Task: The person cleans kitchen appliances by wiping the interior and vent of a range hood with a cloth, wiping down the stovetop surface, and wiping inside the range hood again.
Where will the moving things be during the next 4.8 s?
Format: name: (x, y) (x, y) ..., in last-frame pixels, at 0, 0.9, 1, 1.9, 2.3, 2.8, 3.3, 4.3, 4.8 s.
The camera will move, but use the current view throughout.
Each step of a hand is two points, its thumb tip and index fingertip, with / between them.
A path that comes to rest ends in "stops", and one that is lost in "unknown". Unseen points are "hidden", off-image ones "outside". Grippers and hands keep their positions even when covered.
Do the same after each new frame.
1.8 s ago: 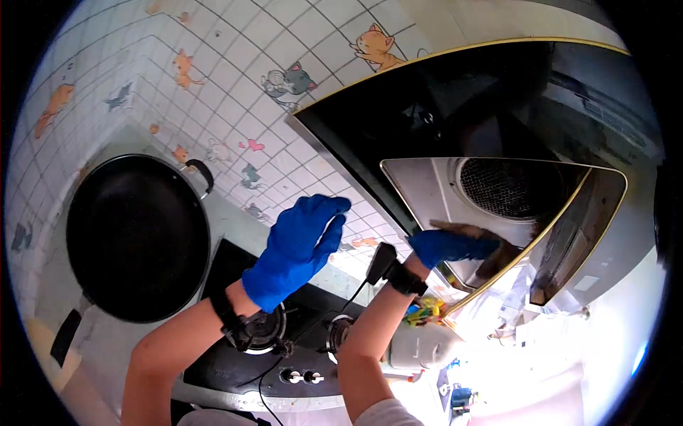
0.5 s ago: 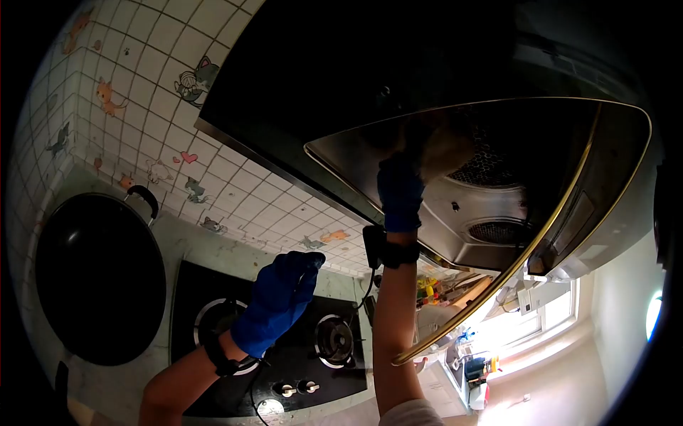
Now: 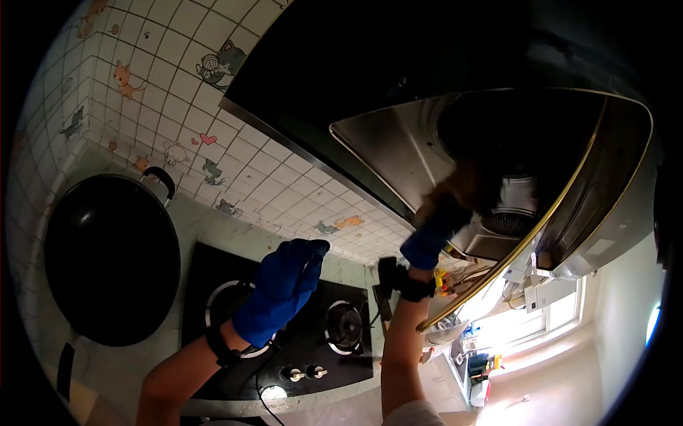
brown cleaning cloth: (465, 192) (399, 145) (367, 138) (425, 175) (459, 227) (442, 207) (423, 188) (462, 249) (452, 199)
left hand: (317, 258)/(323, 246) (292, 272)/(298, 251) (299, 270)/(308, 254) (380, 269)/(382, 256) (380, 307)/(378, 302) (371, 310)/(370, 302) (375, 307)/(376, 301) (379, 315)/(379, 307) (381, 316)/(381, 308)
right hand: (439, 201)/(442, 188) (384, 183)/(399, 171) (360, 173)/(375, 156) (408, 195)/(404, 191) (453, 234)/(457, 225) (446, 212)/(447, 198) (428, 212)/(429, 198) (462, 246)/(457, 244) (440, 214)/(445, 209)

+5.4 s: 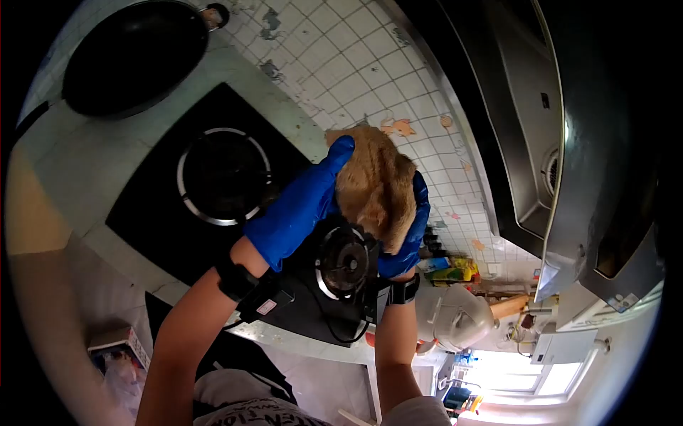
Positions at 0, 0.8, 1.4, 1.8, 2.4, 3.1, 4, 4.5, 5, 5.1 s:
brown cleaning cloth: (376, 183) (356, 226) (360, 196) (399, 191) (541, 74) hidden hidden outside outside outside
left hand: (347, 153)/(356, 151) (302, 196)/(313, 178) (348, 216)/(353, 161) (351, 214)/(362, 198) outside outside outside outside outside outside
right hand: (419, 182)/(391, 163) (402, 228)/(398, 205) (384, 221)/(366, 197) (412, 199)/(398, 184) (546, 73)/(541, 68) unknown

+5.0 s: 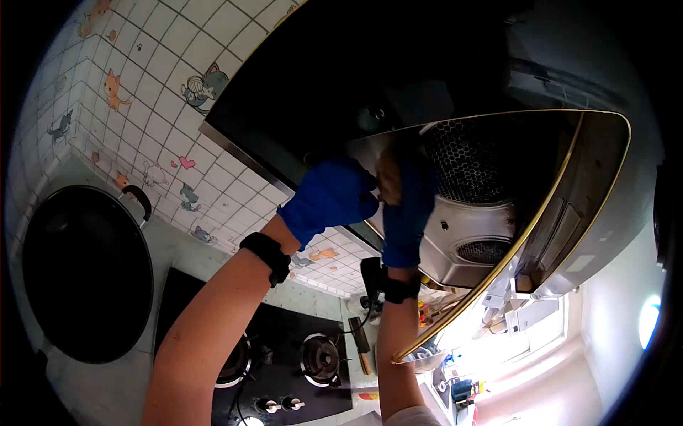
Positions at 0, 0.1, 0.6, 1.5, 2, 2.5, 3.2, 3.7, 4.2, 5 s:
brown cleaning cloth: (395, 173) (444, 183) (497, 143) (386, 202) (474, 170) (474, 227) (444, 229) (415, 217) (441, 218) (385, 239)
right hand: (394, 186)/(414, 163) (425, 183)/(455, 164) (481, 157)/(511, 154) (387, 197)/(397, 183) (459, 166)/(483, 159) (483, 225)/(477, 204) (455, 234)/(456, 220) (411, 223)/(431, 214) (434, 216)/(446, 207) (397, 242)/(400, 227)

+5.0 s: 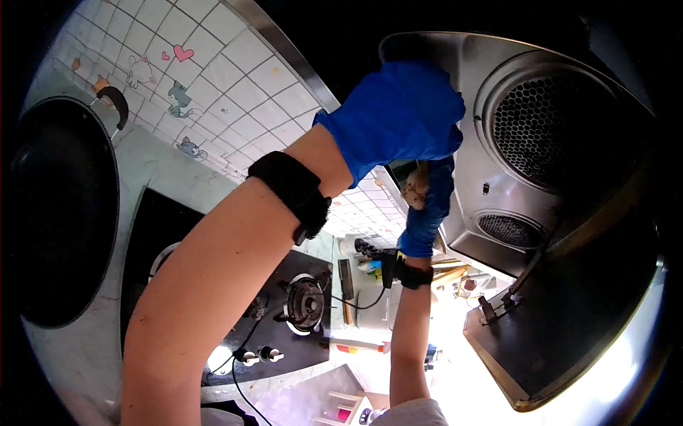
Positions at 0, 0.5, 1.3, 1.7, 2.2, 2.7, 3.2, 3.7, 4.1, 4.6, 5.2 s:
brown cleaning cloth: (417, 185) (473, 230) (529, 220) (532, 213) (540, 204) (543, 204) (566, 208) (552, 215) (577, 175) (568, 183) (490, 136)
right hand: (432, 193)/(438, 176) (485, 230)/(486, 217) (512, 215)/(518, 210) (518, 204)/(525, 198) (526, 205)/(528, 197) (529, 211)/(528, 190) (540, 223)/(550, 212) (537, 222)/(543, 207) (571, 186)/(576, 168) (559, 183)/(563, 172) (469, 160)/(489, 157)

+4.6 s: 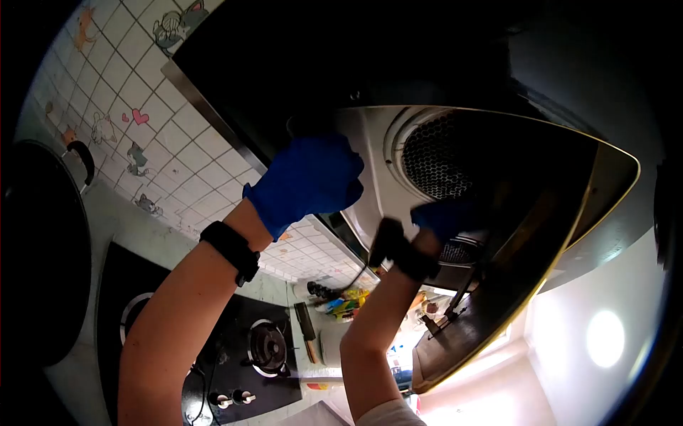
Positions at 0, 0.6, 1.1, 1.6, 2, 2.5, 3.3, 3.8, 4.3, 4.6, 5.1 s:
brown cleaning cloth: (488, 198) (409, 172) (359, 328) (398, 394) (409, 411) (412, 408) (300, 412) outside outside outside outside
left hand: (349, 183)/(337, 177) (350, 181)/(338, 173) (357, 197)/(349, 176) (296, 363)/(284, 357) (280, 411)/(281, 403) (278, 404)/(285, 396) (234, 422)/(240, 415) outside outside outside outside
right hand: (477, 200)/(483, 189) (391, 197)/(411, 190) (344, 348)/(363, 336) (405, 399)/(407, 386) (415, 413)/(418, 403) (419, 413)/(418, 405) (300, 412)/(301, 406) outside outside outside outside

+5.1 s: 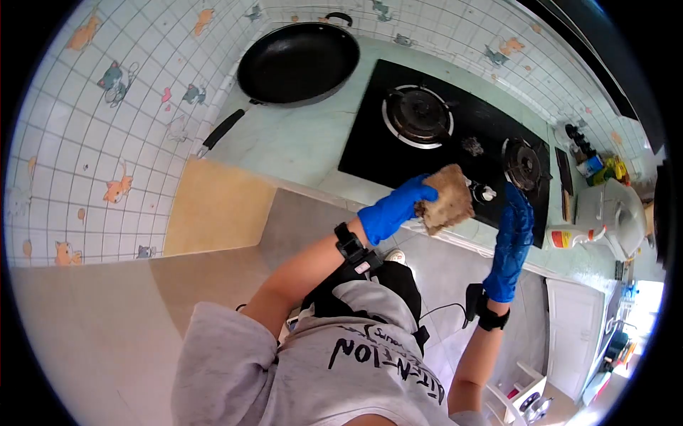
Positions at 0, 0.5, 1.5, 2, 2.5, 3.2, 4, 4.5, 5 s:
brown cleaning cloth: (445, 198) (441, 194) (466, 204) (484, 184) (489, 178) (473, 162) (498, 126) (552, 69) (584, 52)
left hand: (437, 194)/(447, 182) (427, 196)/(436, 181) (471, 197)/(482, 192) (475, 176)/(484, 172) (485, 179)/(489, 162) (472, 154)/(477, 150) (500, 132)/(499, 121) (554, 78)/(548, 63) (590, 59)/(580, 36)
right hand: (505, 209)/(511, 190) (495, 165)/(484, 144) (474, 170)/(481, 139) (532, 185)/(537, 166) (620, 302)/(633, 256) (564, 328)/(589, 311) (579, 294)/(588, 286) (532, 228)/(534, 217) (541, 194)/(541, 186)

